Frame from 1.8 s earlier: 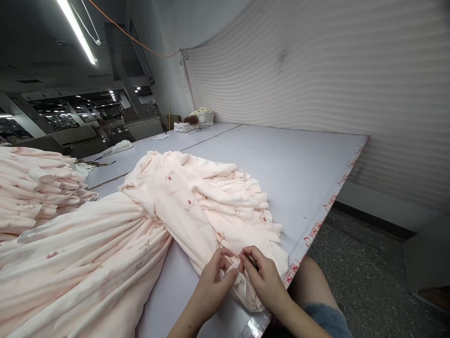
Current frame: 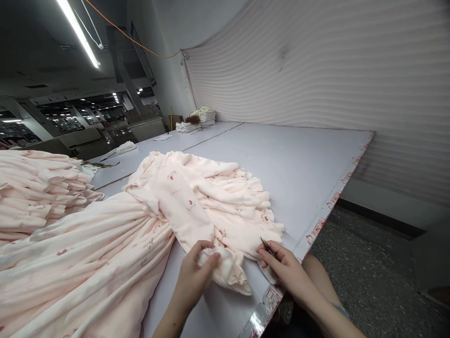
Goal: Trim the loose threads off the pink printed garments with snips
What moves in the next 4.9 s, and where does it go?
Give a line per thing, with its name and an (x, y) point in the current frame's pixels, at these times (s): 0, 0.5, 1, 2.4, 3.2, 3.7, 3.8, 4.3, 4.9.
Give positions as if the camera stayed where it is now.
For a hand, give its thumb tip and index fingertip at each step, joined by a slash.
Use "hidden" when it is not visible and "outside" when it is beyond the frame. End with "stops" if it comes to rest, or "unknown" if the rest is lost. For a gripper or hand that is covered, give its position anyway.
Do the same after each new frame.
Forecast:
black thread snips: (269, 249) (272, 269) (276, 240) (266, 254) (254, 243) (247, 245) (246, 241) (245, 251) (251, 211)
pink printed garment: (197, 227) (187, 230) hidden hidden hidden hidden hidden hidden hidden
pink printed garment: hidden (241, 237) (231, 237) (221, 230) (220, 232) (217, 232) (216, 232) (215, 236) (197, 241)
left hand: (220, 254)/(216, 250) (179, 239)/(173, 242) (254, 273)/(255, 257) (233, 254)/(239, 249) (232, 244)/(238, 252) (234, 251)/(236, 247) (231, 247)/(235, 251) (230, 247)/(234, 251) (178, 231)/(169, 242)
right hand: (257, 250)/(258, 258) (262, 269)/(255, 262) (266, 237)/(259, 249) (256, 257)/(251, 244) (244, 242)/(243, 241) (235, 241)/(236, 250) (237, 241)/(238, 247) (237, 252)/(233, 253) (253, 214)/(250, 212)

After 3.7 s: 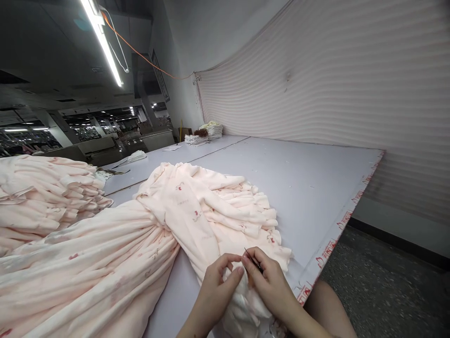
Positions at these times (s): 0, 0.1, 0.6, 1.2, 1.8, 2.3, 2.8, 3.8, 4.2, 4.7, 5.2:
black thread snips: (255, 262) (254, 258) (252, 268) (258, 226) (264, 226) (256, 255) (253, 257) (256, 254) (256, 255) (255, 257) (255, 251)
pink printed garment: (224, 246) (223, 246) (222, 250) (203, 253) hidden hidden hidden hidden hidden hidden hidden
pink printed garment: hidden hidden hidden (240, 227) (226, 228) (221, 230) stops
left hand: (240, 267)/(243, 264) (238, 263)/(241, 267) (237, 263)/(240, 267) (186, 242)/(177, 253) (226, 250)/(231, 250) (226, 253)/(231, 250) (224, 256)/(230, 253) (227, 254)/(236, 254) (228, 257)/(239, 255) (228, 258)/(240, 252) (229, 254)/(233, 256)
right hand: (242, 257)/(243, 267) (244, 256)/(244, 264) (244, 269)/(240, 270) (260, 229)/(257, 228) (253, 226)/(256, 235) (250, 253)/(243, 250) (248, 259)/(240, 254) (249, 252)/(244, 258) (252, 256)/(244, 257) (251, 256)/(244, 261) (246, 257)/(243, 250)

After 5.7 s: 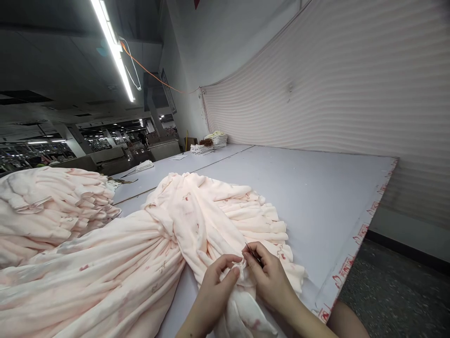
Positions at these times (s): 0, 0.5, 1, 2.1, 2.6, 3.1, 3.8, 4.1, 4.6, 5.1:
black thread snips: (256, 256) (259, 263) (254, 265) (300, 264) (311, 282) (291, 280) (282, 280) (279, 282) (290, 273) (273, 268)
pink printed garment: (226, 244) (227, 245) (227, 247) (201, 287) hidden hidden hidden hidden hidden hidden
pink printed garment: hidden hidden hidden (259, 276) (255, 265) (253, 266) (246, 267) (244, 267) (215, 261) (201, 274)
pink printed garment: hidden hidden hidden hidden hidden hidden hidden hidden (257, 293) (248, 279)
left hand: (238, 269)/(240, 261) (233, 262)/(235, 262) (240, 264)/(243, 268) (257, 319)/(249, 293) (263, 296)/(274, 292) (271, 276)/(270, 276) (265, 276)/(263, 276) (268, 283)/(268, 283) (193, 258)/(195, 257) (243, 307)/(239, 301)
right hand: (245, 252)/(245, 258) (246, 262)/(244, 260) (243, 263)/(240, 268) (289, 257)/(292, 272) (296, 279)/(287, 261) (277, 276)/(271, 272) (273, 283)/(267, 279) (269, 286)/(270, 295) (279, 287)/(273, 276) (265, 270)/(271, 278)

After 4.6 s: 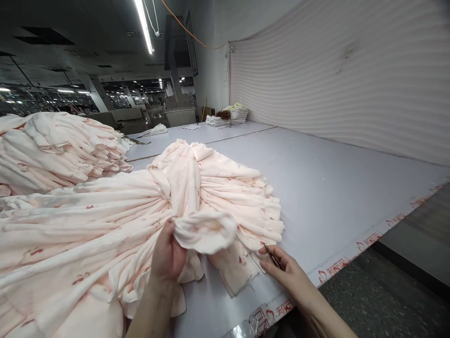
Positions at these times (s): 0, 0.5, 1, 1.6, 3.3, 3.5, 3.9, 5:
black thread snips: (273, 256) (257, 247) (259, 243) (242, 263) (280, 247) (266, 256) (267, 227) (276, 222)
pink printed garment: (202, 228) (187, 236) hidden hidden hidden hidden hidden hidden
pink printed garment: (236, 263) (230, 250) (225, 243) (219, 244) (196, 219) (190, 220) hidden hidden
pink printed garment: hidden hidden hidden hidden hidden (244, 238) (237, 224) (231, 227)
left hand: (181, 222)/(184, 221) (219, 271)/(217, 265) (220, 269)/(223, 269) (218, 267)/(224, 267) (184, 203)/(182, 203) (174, 196)/(174, 199) (217, 230)/(219, 216) (218, 243)/(219, 242)
right hand: (258, 264)/(255, 254) (249, 247)/(253, 255) (252, 244)/(254, 242) (240, 264)/(234, 258) (268, 246)/(264, 238) (272, 257)/(262, 246) (258, 223)/(259, 234) (262, 219)/(263, 221)

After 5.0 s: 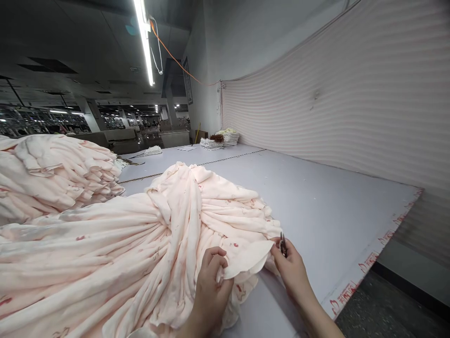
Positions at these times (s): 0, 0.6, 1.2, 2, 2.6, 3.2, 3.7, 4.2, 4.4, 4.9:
black thread snips: (283, 246) (261, 278) (261, 277) (262, 283) (264, 282) (256, 278) (258, 279) (255, 278) (255, 277) (254, 282)
pink printed garment: (239, 253) (233, 258) stops
left hand: (227, 274)/(229, 273) (230, 279)/(231, 285) (229, 276)/(229, 280) (228, 277)/(229, 280) (229, 279)/(229, 282) (231, 277)/(230, 281) (228, 277)/(238, 281) (229, 278)/(240, 282) (227, 278)/(239, 280) (227, 280)/(239, 275)
right hand: (270, 243)/(270, 246) (256, 280)/(248, 276) (256, 277)/(253, 287) (261, 285)/(254, 282) (261, 282)/(254, 279) (262, 283)/(256, 278) (259, 283)/(251, 274) (260, 282)/(252, 273) (260, 280)/(252, 268) (257, 284)/(248, 281)

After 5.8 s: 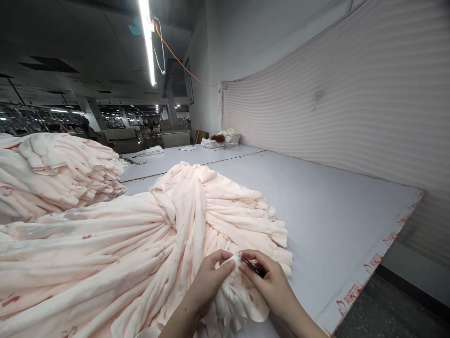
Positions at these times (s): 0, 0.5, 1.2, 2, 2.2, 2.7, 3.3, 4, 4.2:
black thread snips: (253, 266) (255, 263) (250, 260) (249, 285) (281, 254) (279, 247) (268, 260) (264, 257) (259, 256)
pink printed garment: (232, 268) (231, 268) (231, 266) (205, 250) (199, 247) hidden hidden hidden hidden
pink printed garment: hidden hidden hidden (235, 262) (252, 255) (251, 247) (245, 261) stops
right hand: (244, 260)/(242, 260) (242, 262)/(240, 260) (243, 263)/(238, 268) (256, 288)/(247, 286) (270, 255)/(271, 266) (268, 242)/(271, 254) (258, 253)/(254, 251) (253, 254)/(250, 253) (252, 256)/(246, 256)

